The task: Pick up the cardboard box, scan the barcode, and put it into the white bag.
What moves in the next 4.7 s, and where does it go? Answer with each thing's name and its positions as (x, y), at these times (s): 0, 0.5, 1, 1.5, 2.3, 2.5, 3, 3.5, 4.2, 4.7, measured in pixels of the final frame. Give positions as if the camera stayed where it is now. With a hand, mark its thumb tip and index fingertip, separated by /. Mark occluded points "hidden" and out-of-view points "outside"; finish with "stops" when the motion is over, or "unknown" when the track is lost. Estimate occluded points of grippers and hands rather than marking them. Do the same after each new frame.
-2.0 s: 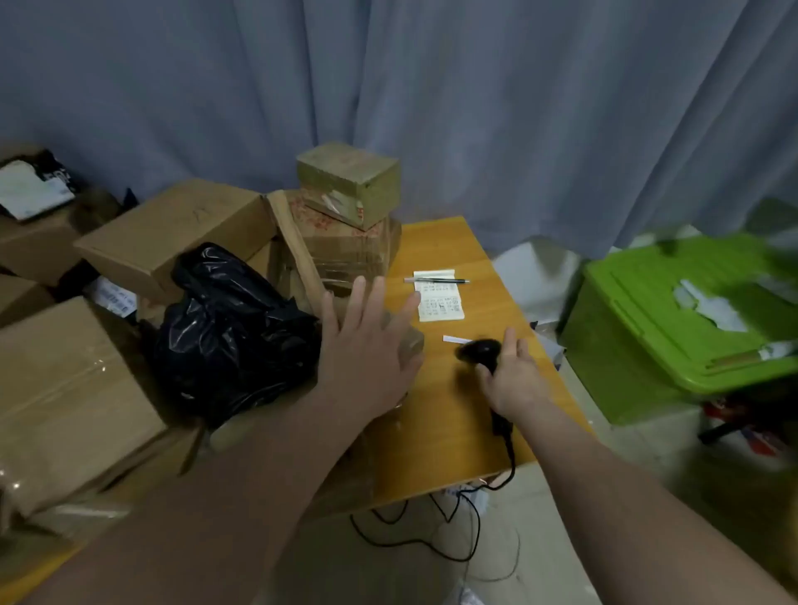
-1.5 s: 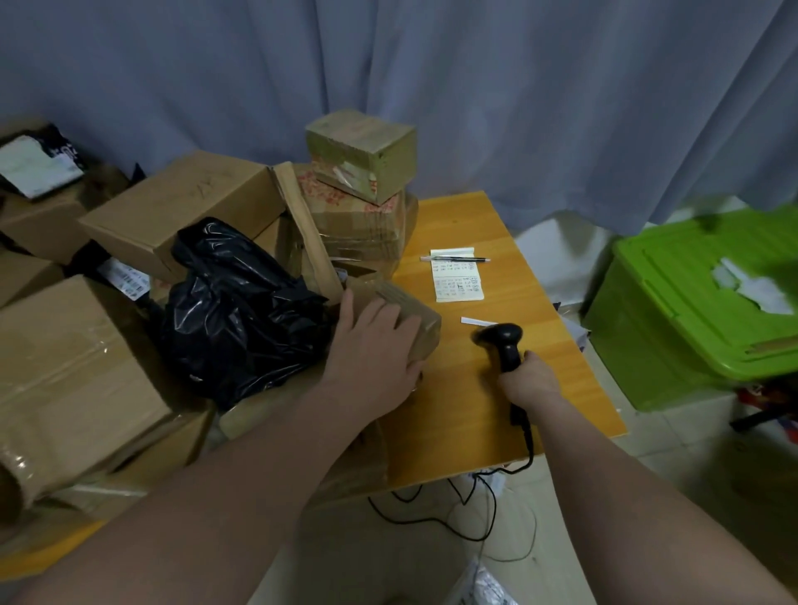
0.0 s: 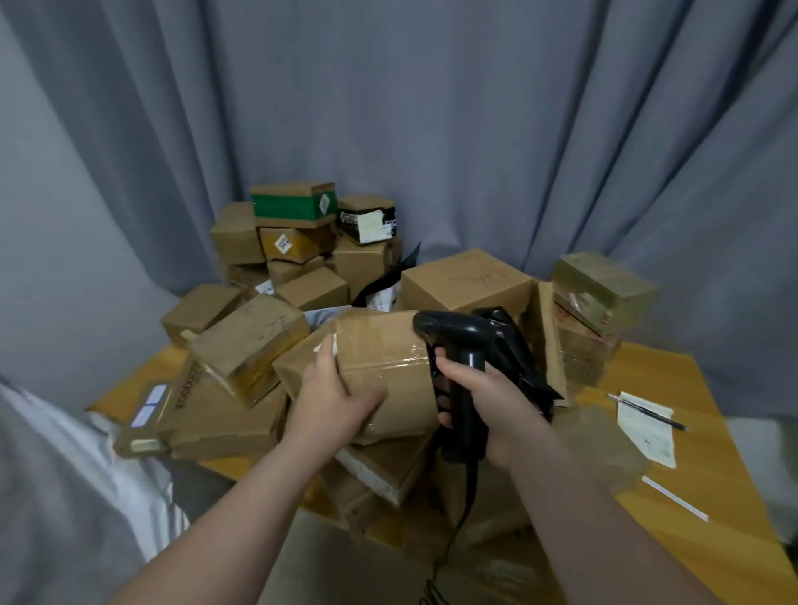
black handheld barcode scanner: (464, 372) (431, 341) (382, 313) (273, 347) (44, 425) (60, 438) (21, 392) outside outside outside
taped cardboard box with 102 label: (384, 372) (329, 323) (280, 318) (190, 330) outside outside outside outside outside outside
left hand: (389, 387)/(339, 324) (394, 367)/(283, 303) (299, 421)/(140, 286) (28, 300)/(96, 290) outside outside outside outside outside outside
right hand: (432, 357)/(431, 351) (401, 332)/(394, 312) (361, 275)/(351, 283) (236, 333)/(257, 306) (16, 365)/(62, 371) (17, 414)/(78, 387) outside/(58, 352) outside outside outside

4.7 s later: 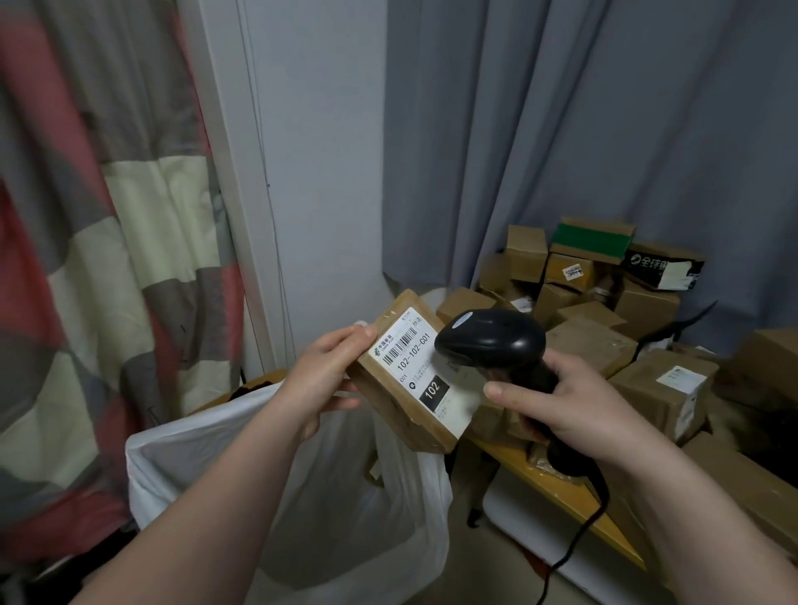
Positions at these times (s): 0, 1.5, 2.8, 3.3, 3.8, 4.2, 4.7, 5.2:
black handheld barcode scanner: (517, 371) (454, 441) (705, 358) (717, 329) (736, 326) (749, 325) (760, 329) (754, 330)
taped cardboard box with 102 label: (415, 372) (342, 533) stops
yellow-taped cardboard box with 122 label: (586, 348) (586, 348) (588, 337) (625, 289) (656, 302) (658, 301) (587, 288) (576, 287)
left hand: (375, 324)/(377, 334) (356, 437)/(349, 429) (583, 354)/(546, 312) (574, 298)/(607, 317) (612, 312)/(613, 313) (631, 329)/(602, 317) (579, 315)/(551, 303) (569, 314)/(536, 301)
right hand: (482, 391)/(489, 378) (438, 456)/(440, 441) (673, 359)/(676, 353) (680, 317)/(683, 313) (696, 320)/(702, 306) (710, 315)/(710, 306) (735, 317)/(708, 326) (736, 321)/(701, 335)

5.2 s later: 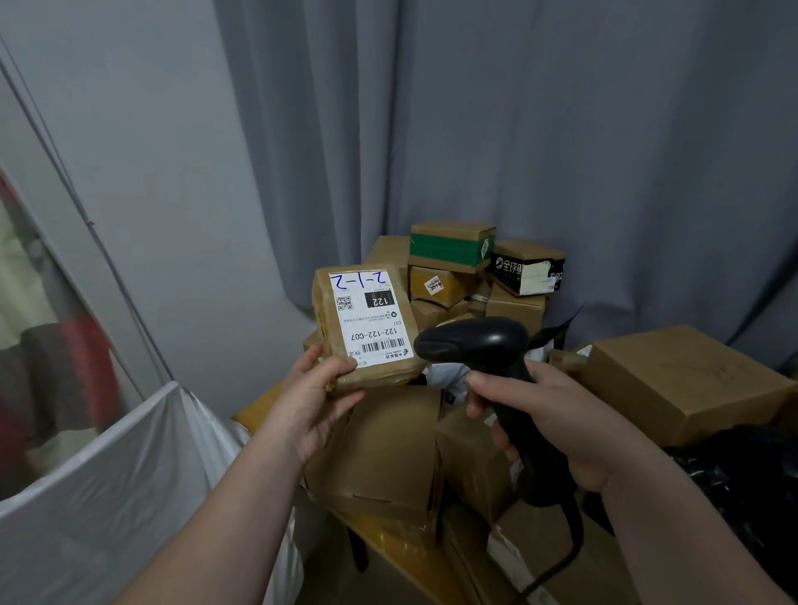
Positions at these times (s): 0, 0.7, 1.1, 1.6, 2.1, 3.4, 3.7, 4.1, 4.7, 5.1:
black handheld barcode scanner: (504, 383) (484, 376) (419, 377) (246, 425) (178, 523) (593, 477) (627, 461) (633, 417) (658, 426) (693, 438)
yellow-taped cardboard box with 122 label: (367, 324) (353, 325) (293, 339) (129, 452) outside hidden hidden hidden hidden hidden
cardboard box with white and yellow label: (474, 457) (474, 457) (474, 457) (474, 457) (474, 457) (506, 432) (514, 400) (500, 389) (515, 370) (497, 385)
left hand: (356, 361)/(339, 342) (342, 363)/(329, 343) (279, 375)/(269, 353) (129, 457)/(126, 440) (81, 582)/(68, 565) (512, 454)/(461, 394) (510, 451)/(449, 369) (449, 447)/(443, 356) (447, 368)/(410, 334) (454, 451)/(416, 333)
right hand: (466, 380)/(459, 390) (444, 368)/(442, 379) (378, 373)/(382, 378) (208, 428)/(222, 430) (141, 527)/(153, 518) (550, 467)/(560, 446) (585, 454)/(592, 434) (602, 369)/(592, 368) (590, 419)/(601, 374) (653, 401)/(636, 386)

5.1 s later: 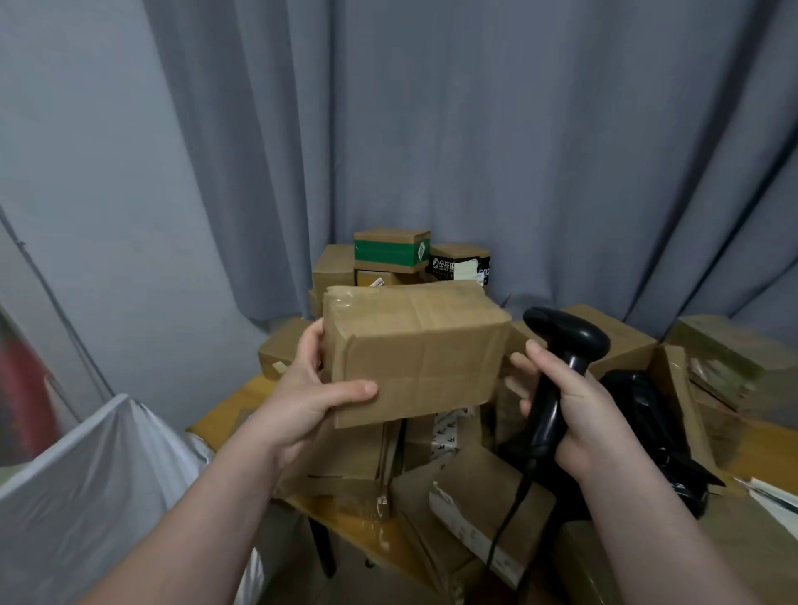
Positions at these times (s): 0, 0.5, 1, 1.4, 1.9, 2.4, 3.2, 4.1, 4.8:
black handheld barcode scanner: (557, 374) (553, 389) (564, 384) (562, 365) (472, 394) (437, 387) (213, 449) (171, 534) (371, 459)
cardboard box with white and yellow label: (415, 351) (438, 378) (452, 372) (423, 375) (351, 362) (318, 361) (46, 486) outside hidden
left hand: (376, 398)/(349, 316) (397, 419)/(411, 335) (408, 358)/(366, 295) (382, 387)/(360, 348) (323, 381)/(290, 344) (288, 383)/(261, 349) (42, 462)/outside (88, 556)/(85, 522) (290, 435)/(302, 415)
right hand: (525, 348)/(523, 343) (520, 339)/(519, 346) (522, 356)/(538, 349) (519, 345)/(536, 334) (431, 398)/(434, 389) (398, 396)/(401, 387) (177, 463)/(182, 451) (134, 542)/(147, 539) (335, 460)/(347, 457)

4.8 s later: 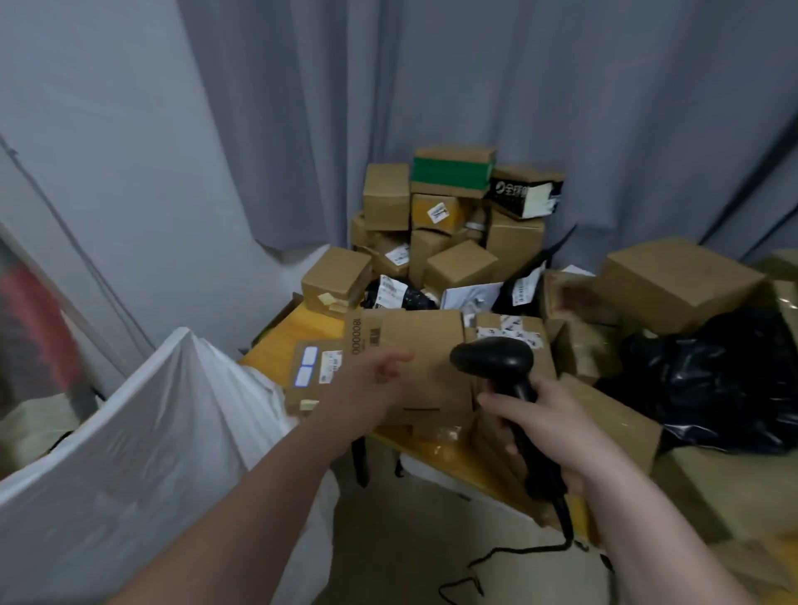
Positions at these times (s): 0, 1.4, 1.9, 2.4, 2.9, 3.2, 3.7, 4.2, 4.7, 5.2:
black handheld barcode scanner: (514, 397) (730, 377) (723, 357) (740, 357) (748, 341) (751, 343) (751, 346) (778, 351) (770, 356) (613, 363)
small cardboard box with 032 label: (611, 427) (579, 354) (565, 322) (599, 331) (599, 313) (596, 311) (544, 302) (519, 298) (495, 302) (403, 318)
left hand: (408, 372)/(415, 351) (589, 353)/(546, 329) (597, 371)/(574, 276) (611, 391)/(665, 316) (649, 336)/(600, 296) (640, 348)/(599, 296) (592, 357)/(516, 274) (562, 356)/(504, 302) (531, 361)/(488, 315) (422, 377)/(383, 332)
right hand: (476, 398)/(481, 394) (691, 365)/(684, 351) (699, 325)/(671, 317) (720, 312)/(664, 310) (692, 338)/(690, 321) (687, 344)/(699, 327) (717, 323)/(707, 316) (761, 325)/(701, 327) (740, 337)/(696, 350) (579, 356)/(549, 373)

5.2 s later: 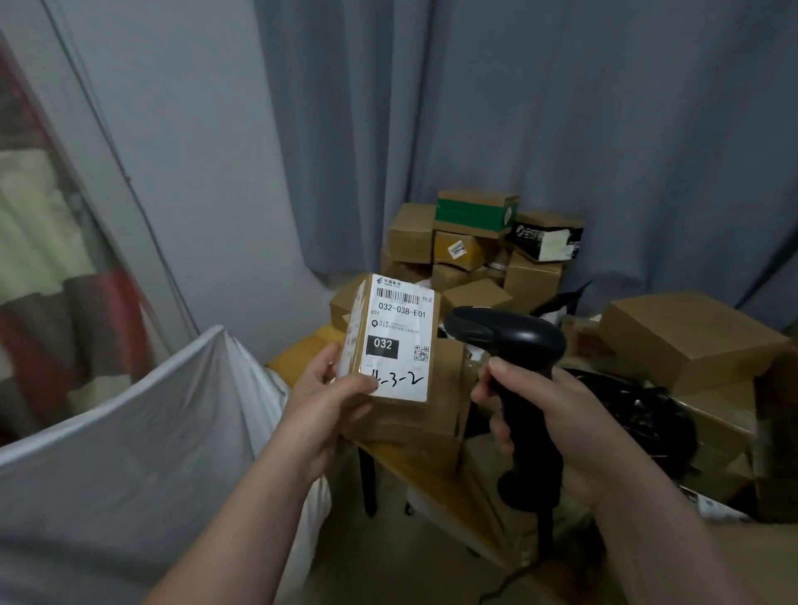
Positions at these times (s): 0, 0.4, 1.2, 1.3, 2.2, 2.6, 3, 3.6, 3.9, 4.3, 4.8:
black handheld barcode scanner: (521, 380) (312, 410) (215, 474) (212, 480) (309, 433) (526, 460) outside outside outside outside outside
small cardboard box with 032 label: (390, 339) (219, 422) (156, 576) (175, 597) (175, 597) hidden hidden hidden hidden hidden hidden
long cardboard box with white Chinese print: (748, 564) (748, 564) (748, 564) (748, 564) (748, 564) (748, 564) (748, 564) outside (744, 521) (734, 492) (762, 475)
left hand: (376, 384)/(355, 344) (179, 446)/(165, 418) (109, 551)/(110, 522) (105, 551)/(112, 523) (237, 403)/(246, 390) (432, 402)/(443, 389) (688, 521)/(681, 474) outside (788, 548)/(765, 545) (753, 508)/(761, 530) (737, 511)/(762, 486)
right hand: (485, 368)/(471, 386) (275, 404)/(279, 418) (182, 482)/(189, 485) (179, 488)/(188, 491) (276, 433)/(287, 432) (486, 447)/(492, 440) (763, 557)/(772, 552) outside outside outside outside

